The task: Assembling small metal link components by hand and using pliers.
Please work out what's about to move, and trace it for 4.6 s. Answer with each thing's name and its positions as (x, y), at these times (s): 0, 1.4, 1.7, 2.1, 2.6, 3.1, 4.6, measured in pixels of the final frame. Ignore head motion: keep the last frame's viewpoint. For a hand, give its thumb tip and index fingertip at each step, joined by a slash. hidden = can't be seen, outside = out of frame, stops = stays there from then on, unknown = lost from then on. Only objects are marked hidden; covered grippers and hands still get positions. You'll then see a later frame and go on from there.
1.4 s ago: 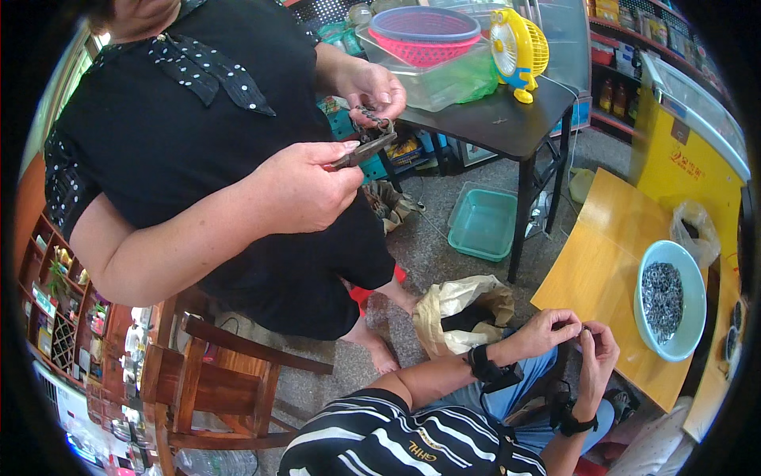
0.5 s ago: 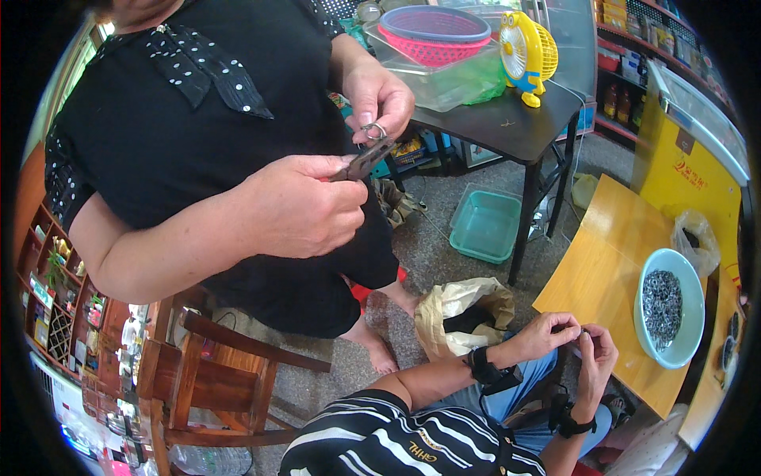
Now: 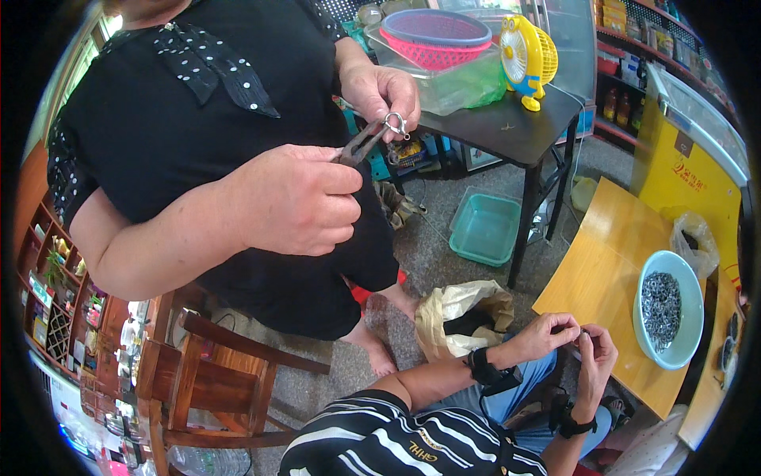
short dark metal chain: (581, 331) (579, 335) (582, 341) (565, 337) (570, 345) (566, 350) (562, 352)
small metal link: hidden hidden hidden hidden hidden (666, 294) (621, 189)
left hand: (578, 333)/(577, 336) (575, 337)/(573, 341) (577, 344)/(576, 347) (562, 334)/(563, 339) (566, 344)/(565, 348) (564, 349)/(563, 353) (560, 348)/(559, 352)

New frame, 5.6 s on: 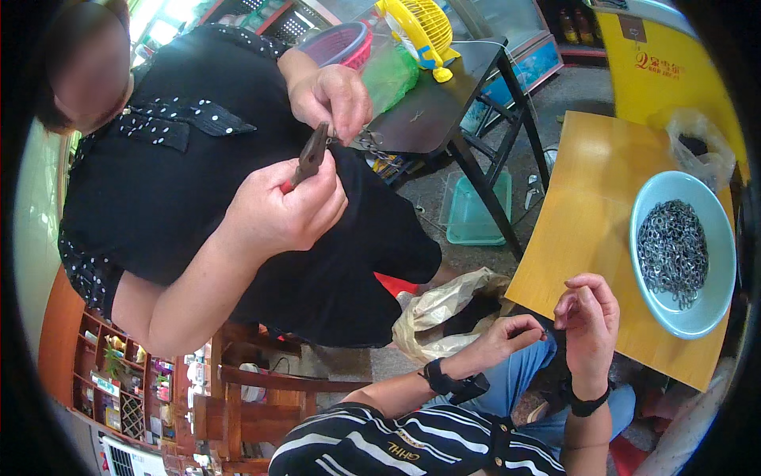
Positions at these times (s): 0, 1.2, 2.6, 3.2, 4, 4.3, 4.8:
short dark metal chain: (545, 336) (553, 346) (555, 344) (554, 348) stops
left hand: (538, 336)/(542, 338) (549, 344)/(550, 347) (550, 345)/(550, 348) stops
right hand: (583, 289)/(569, 284) (645, 306)/(636, 291) (654, 306)/(648, 291) (649, 315)/(645, 298) (653, 316)/(647, 300) (653, 316)/(647, 298) (657, 313)/(653, 295)

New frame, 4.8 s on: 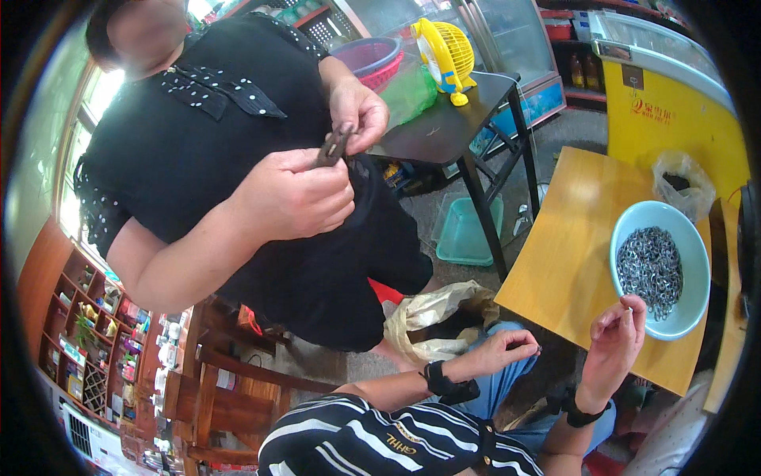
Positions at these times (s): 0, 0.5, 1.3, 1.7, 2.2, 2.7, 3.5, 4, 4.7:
short dark metal chain: (539, 350) (537, 351) (535, 351) (536, 354) (534, 354) (530, 355) (528, 324) (528, 312) (533, 320)
left hand: (534, 348)/(533, 353) (532, 351)/(533, 355) (530, 352)/(531, 356) (532, 352)/(532, 356) (529, 352)/(530, 357) (525, 354)/(526, 358) (523, 324)/(526, 328) (519, 310)/(527, 316) (522, 319)/(528, 330)
right hand: (631, 307)/(627, 293) (627, 312)/(624, 298) (629, 316)/(624, 302) (630, 318)/(626, 304) (629, 320)/(626, 305) (640, 312)/(635, 289) (595, 290)/(588, 276) (536, 326)/(534, 319) (548, 322)/(536, 323)

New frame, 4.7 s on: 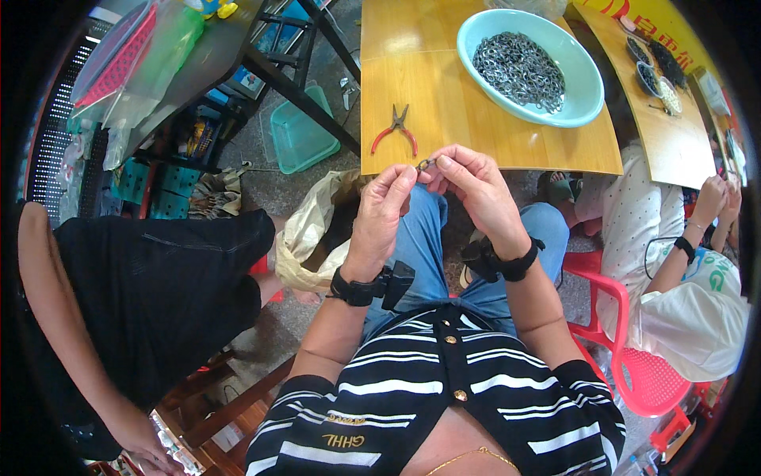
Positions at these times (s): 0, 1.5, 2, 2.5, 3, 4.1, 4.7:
left hand: (409, 172)/(425, 179) (424, 179)/(427, 174) (416, 173)/(422, 182) stops
right hand: (443, 158)/(429, 167) (455, 157)/(450, 157) (430, 178)/(430, 163) (454, 163)/(452, 164) (446, 163)/(431, 164) (448, 160)/(439, 166) (448, 158)/(438, 165)

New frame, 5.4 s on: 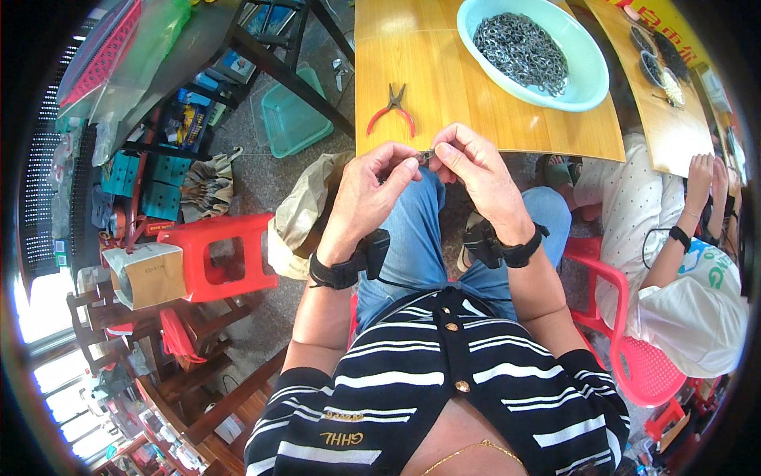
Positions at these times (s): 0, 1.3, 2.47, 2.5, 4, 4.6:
left hand: (413, 161)/(416, 164) (417, 161)/(423, 163) (418, 163)/(423, 167) (417, 164)/(423, 168) (409, 154)/(424, 159) (397, 145)/(412, 153)
right hand: (439, 146)/(434, 152) (435, 151)/(430, 155) (438, 152)/(433, 151) (438, 152)/(432, 152) (460, 131)/(435, 149) (464, 139)/(450, 140)

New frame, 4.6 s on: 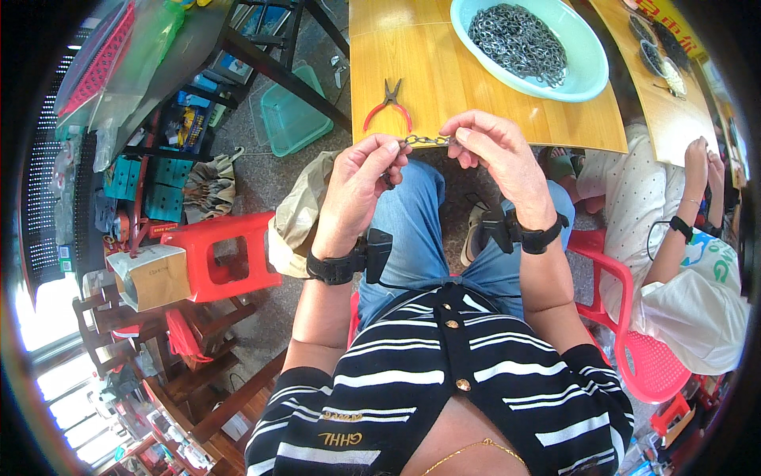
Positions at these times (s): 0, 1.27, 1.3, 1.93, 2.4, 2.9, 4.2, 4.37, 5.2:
short dark metal chain: (424, 140) (422, 155) (422, 155) (424, 145) (418, 147) (423, 148) (423, 155) (433, 150) (430, 160)
left hand: (391, 141)/(407, 149) (410, 155)/(419, 163) (410, 155)/(419, 162) (414, 154)/(411, 148) (415, 156)/(412, 150) (418, 159)/(416, 154) (428, 154)/(426, 154) (422, 150)/(419, 141) (422, 153)/(423, 152)
right hand: (459, 133)/(445, 135) (433, 163)/(426, 153) (434, 162)/(427, 152) (436, 147)/(432, 137) (430, 151)/(432, 144) (435, 154)/(434, 145) (446, 148)/(436, 153) (446, 148)/(438, 157) (440, 160)/(434, 178)

